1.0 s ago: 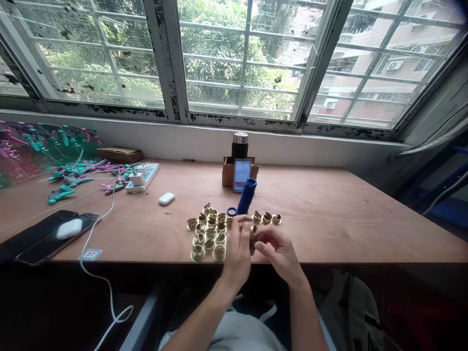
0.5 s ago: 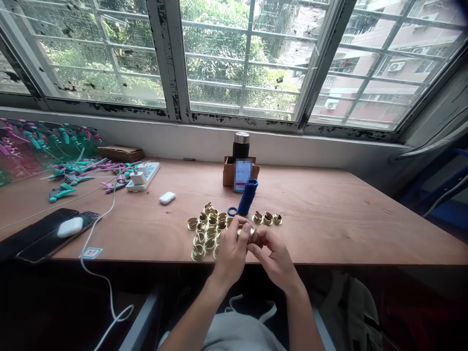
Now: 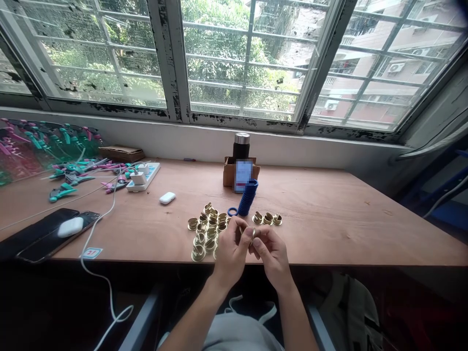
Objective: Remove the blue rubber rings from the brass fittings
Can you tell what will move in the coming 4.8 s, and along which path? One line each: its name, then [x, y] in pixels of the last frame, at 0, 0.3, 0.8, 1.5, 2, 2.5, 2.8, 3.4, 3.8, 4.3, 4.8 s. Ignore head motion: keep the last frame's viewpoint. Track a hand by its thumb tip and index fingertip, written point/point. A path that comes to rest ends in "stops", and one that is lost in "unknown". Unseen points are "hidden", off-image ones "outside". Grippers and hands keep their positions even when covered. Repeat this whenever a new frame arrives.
brass fitting: [251, 235] [251, 234] [251, 236] [234, 216] [246, 225] [263, 228] [281, 224] [277, 227] stops
brass fitting: hidden hidden hidden [233, 244] [233, 244] [233, 244] [233, 244] [232, 243] [244, 240] [269, 256] [268, 246]
left hand: [252, 226]/[250, 235] [251, 228]/[254, 231] [250, 229]/[256, 233] [239, 220]/[235, 212] [249, 230]/[245, 212] [255, 239]/[253, 218] [241, 246]/[246, 233] [235, 247]/[239, 241] [247, 245]/[248, 239] [272, 264]/[276, 254] [270, 251]/[274, 239]
right hand: [253, 239]/[253, 240] [254, 236]/[254, 244] [260, 236]/[261, 245] [249, 234]/[245, 235] [254, 229]/[252, 221] [259, 228]/[262, 225] [278, 223]/[283, 223] [275, 224]/[278, 224] [272, 227]/[284, 208] [271, 228]/[273, 209] [271, 229]/[275, 209]

